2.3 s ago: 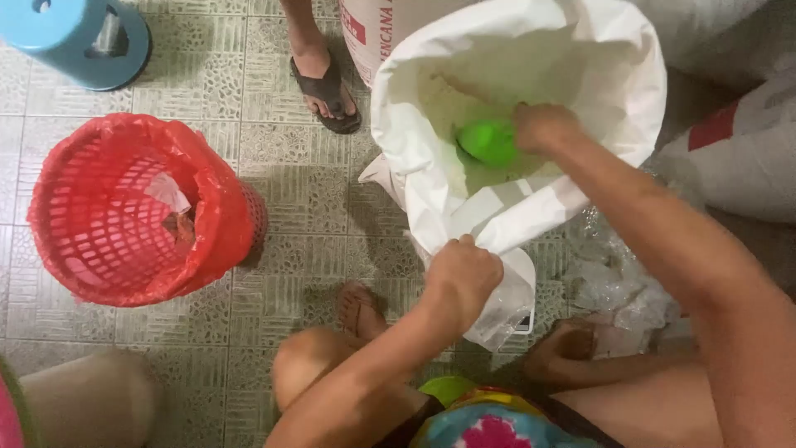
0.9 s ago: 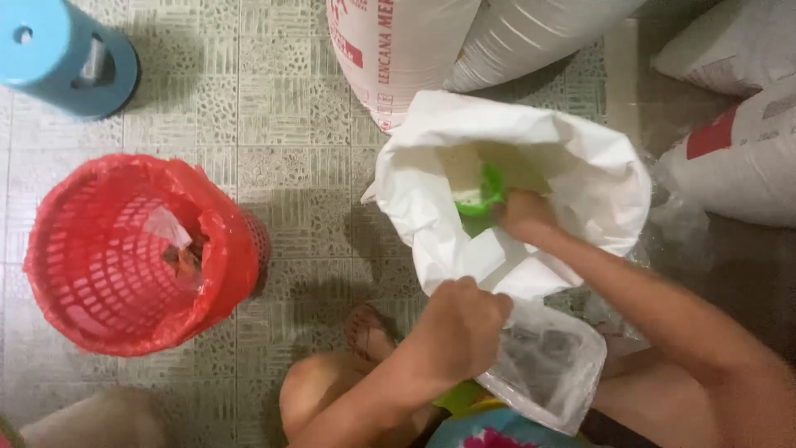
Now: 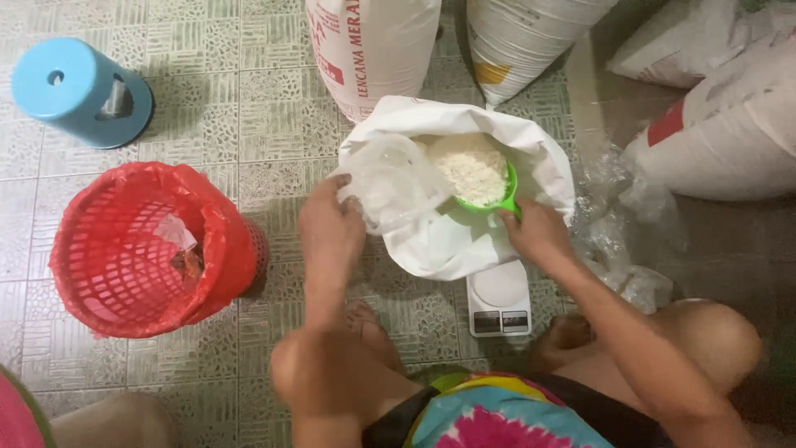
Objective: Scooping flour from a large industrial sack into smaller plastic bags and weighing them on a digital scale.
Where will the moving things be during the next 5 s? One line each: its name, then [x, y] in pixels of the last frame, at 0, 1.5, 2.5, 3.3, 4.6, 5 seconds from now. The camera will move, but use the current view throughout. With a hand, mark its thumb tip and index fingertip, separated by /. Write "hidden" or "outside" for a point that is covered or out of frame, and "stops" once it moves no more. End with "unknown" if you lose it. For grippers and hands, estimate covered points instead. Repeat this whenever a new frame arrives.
green plastic scoop: [483, 180] [503, 187] [510, 181] [494, 183] stops
small clear plastic bag: [392, 184] [458, 178] [429, 146] [442, 136] [428, 171] [411, 178]
left hand: [349, 203]/[347, 180] [436, 190]/[468, 144] [401, 141]/[390, 108] [397, 117]/[395, 120] [350, 148]/[369, 141] [362, 180]/[383, 121]
right hand: [503, 214]/[515, 213] [523, 209]/[536, 208] [549, 200]/[555, 208] [488, 95]/[495, 108] [482, 137]/[495, 155] [472, 122]/[477, 143]

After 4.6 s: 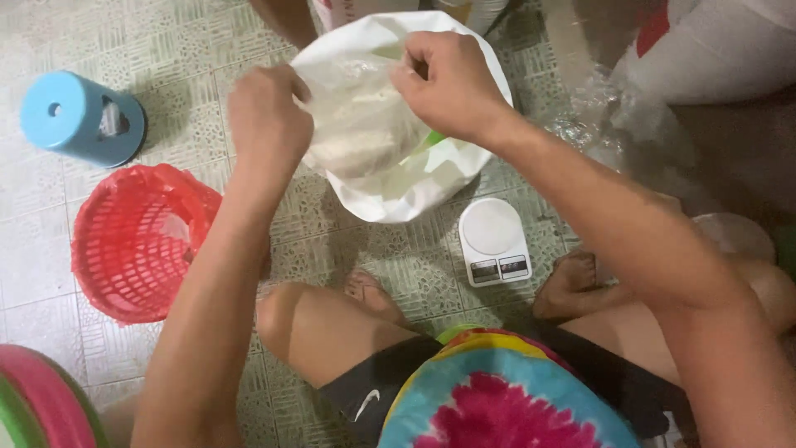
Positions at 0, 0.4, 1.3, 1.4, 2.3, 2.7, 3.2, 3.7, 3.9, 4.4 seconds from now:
green plastic scoop: [435, 137] [435, 137] [426, 124] [425, 117] [506, 147] [471, 157] [400, 151] [410, 134] [473, 163] [423, 115]
small clear plastic bag: [361, 122] [338, 132] [298, 239] [295, 238] [365, 140] [390, 148] [388, 155] [369, 160] [378, 156] [379, 169]
left hand: [280, 113]/[299, 102] [272, 140]/[284, 75] [282, 270]/[251, 206] [272, 270]/[243, 204] [343, 146]/[325, 84] [373, 183]/[366, 102] [378, 182]/[370, 110] [365, 175]/[346, 114] [356, 172]/[332, 117] [358, 188]/[341, 109]
right hand: [403, 72]/[420, 90] [393, 58]/[406, 82] [418, 138]/[443, 131] [449, 139]/[456, 140] [560, 198]/[582, 169] [530, 198]/[538, 181] [431, 145]/[436, 159] [471, 126]/[497, 146] [531, 176]/[585, 175] [428, 136]/[429, 130]

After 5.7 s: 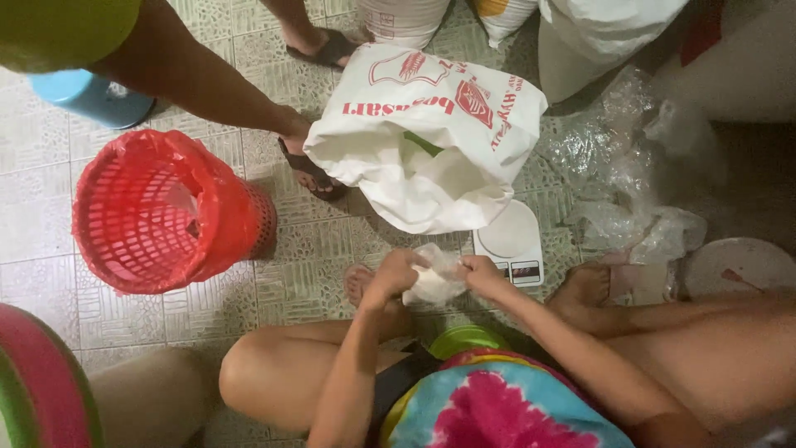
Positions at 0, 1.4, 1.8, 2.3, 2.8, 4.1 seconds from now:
small clear plastic bag: [434, 277] [502, 288] [424, 264] [420, 263] [345, 239] [345, 239]
small clear plastic bag: hidden hidden hidden [617, 249] [602, 217] [617, 143]
left hand: [411, 277]/[431, 266] [489, 372]/[498, 338] [407, 283]/[410, 265] [405, 270]/[401, 255] [403, 271]/[400, 257] [345, 226]/[324, 211]
right hand: [456, 265]/[456, 276] outside [623, 225]/[621, 215] [557, 267]/[562, 262] [589, 243]/[588, 230] [644, 170]/[666, 143]

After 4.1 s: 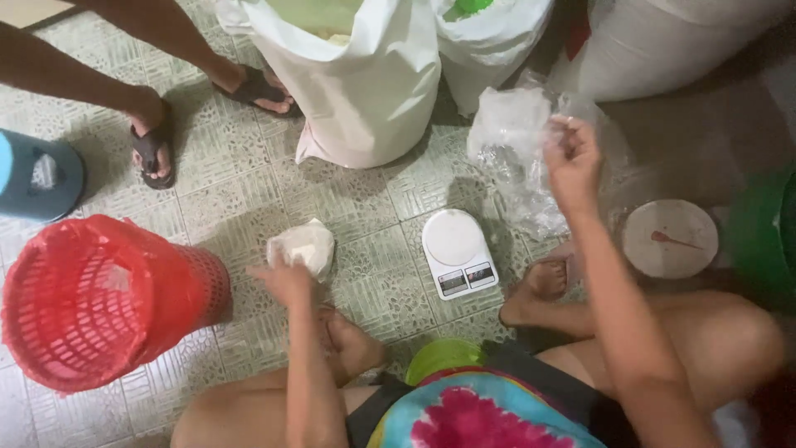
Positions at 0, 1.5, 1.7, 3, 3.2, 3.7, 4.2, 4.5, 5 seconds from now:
small clear plastic bag: [512, 128] [413, 218] [405, 212] [429, 224] [420, 204] [368, 183] [371, 193] [371, 198] [369, 202]
open white flour sack: [348, 68] [348, 68] [348, 68] [348, 68] [348, 68] [348, 68] [358, 80] [345, 71] [358, 89]
left hand: [299, 256]/[277, 245] [380, 212]/[380, 194] [394, 220]/[394, 210] [403, 212]/[403, 222] [394, 213]/[401, 207] [347, 207]/[357, 187] [342, 214]/[350, 192] [345, 216]/[354, 199] [343, 209]/[352, 206]
right hand: [545, 148]/[554, 121] [424, 218]/[459, 172] [424, 202]/[441, 194] [453, 186]/[443, 206] [444, 178]/[471, 168] [396, 211]/[383, 191] [365, 103]/[368, 48] [376, 132]/[388, 133] [384, 106]/[392, 109]

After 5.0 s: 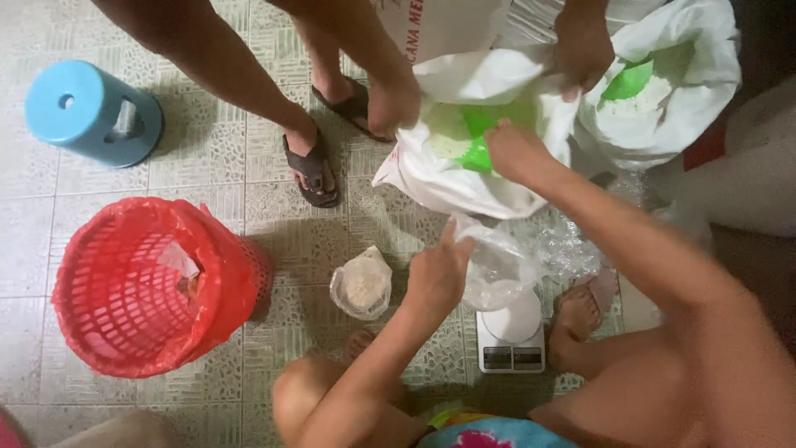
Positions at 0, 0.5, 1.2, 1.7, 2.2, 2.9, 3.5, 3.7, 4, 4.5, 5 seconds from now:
green plastic scoop: [480, 137] [473, 141] [472, 157] [464, 155] [489, 147] [554, 155] [571, 144] [562, 155] [541, 155] [557, 92] [581, 109]
small clear plastic bag: [495, 265] [487, 254] [484, 247] [476, 234] [433, 196] [451, 155] [505, 160] [507, 171] [507, 174] [508, 169] [478, 141]
left hand: [451, 256]/[459, 256] [449, 258]/[457, 246] [438, 262]/[454, 226] [435, 255]/[448, 216] [396, 229]/[408, 200] [445, 159]/[419, 142] [490, 153]/[489, 110] [487, 166]/[501, 119] [485, 173]/[501, 128] [497, 159]/[493, 113] [460, 151]/[448, 111]
right hand: [496, 157]/[499, 161] [509, 130]/[515, 147] [493, 176]/[501, 178] [478, 171]/[484, 175] [520, 164]/[526, 167] [593, 195]/[598, 189] [622, 180]/[630, 170] [610, 181]/[616, 170] [582, 169]/[586, 163] [535, 123]/[537, 125] [705, 149]/[719, 143]

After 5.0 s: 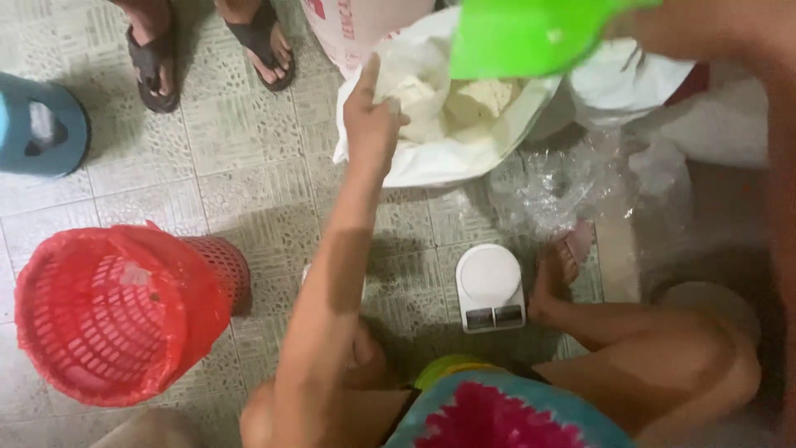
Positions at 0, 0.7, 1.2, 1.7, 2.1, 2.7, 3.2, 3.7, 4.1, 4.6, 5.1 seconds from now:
green plastic scoop: [529, 35] [462, 102] [463, 107] [463, 107] [452, 101] [455, 91] [480, 111] [500, 150] [530, 145] [492, 142] [443, 130]
small clear plastic bag: [413, 91] [402, 103] [408, 111] [406, 120] [395, 111] [399, 114] [394, 126] [396, 134] [399, 141] [422, 144] [416, 153]
left hand: [393, 106]/[372, 56] [378, 116]/[360, 63] [384, 122]/[365, 72] [383, 133]/[367, 79] [372, 142]/[351, 87] [369, 146]/[347, 93] [364, 149]/[340, 96] [371, 151]/[347, 99] [391, 169]/[370, 104] [411, 175]/[397, 104] [410, 163]/[383, 97]
right hand: [667, 72]/[684, 62] [498, 97]/[492, 84] [476, 165]/[481, 158] [492, 207]/[500, 196] [484, 81]/[486, 82] [478, 108]/[483, 115] [511, 141]/[523, 150] [549, 189]/[555, 186] [590, 185]/[605, 185] [559, 162]/[580, 142] [532, 118]/[546, 127]

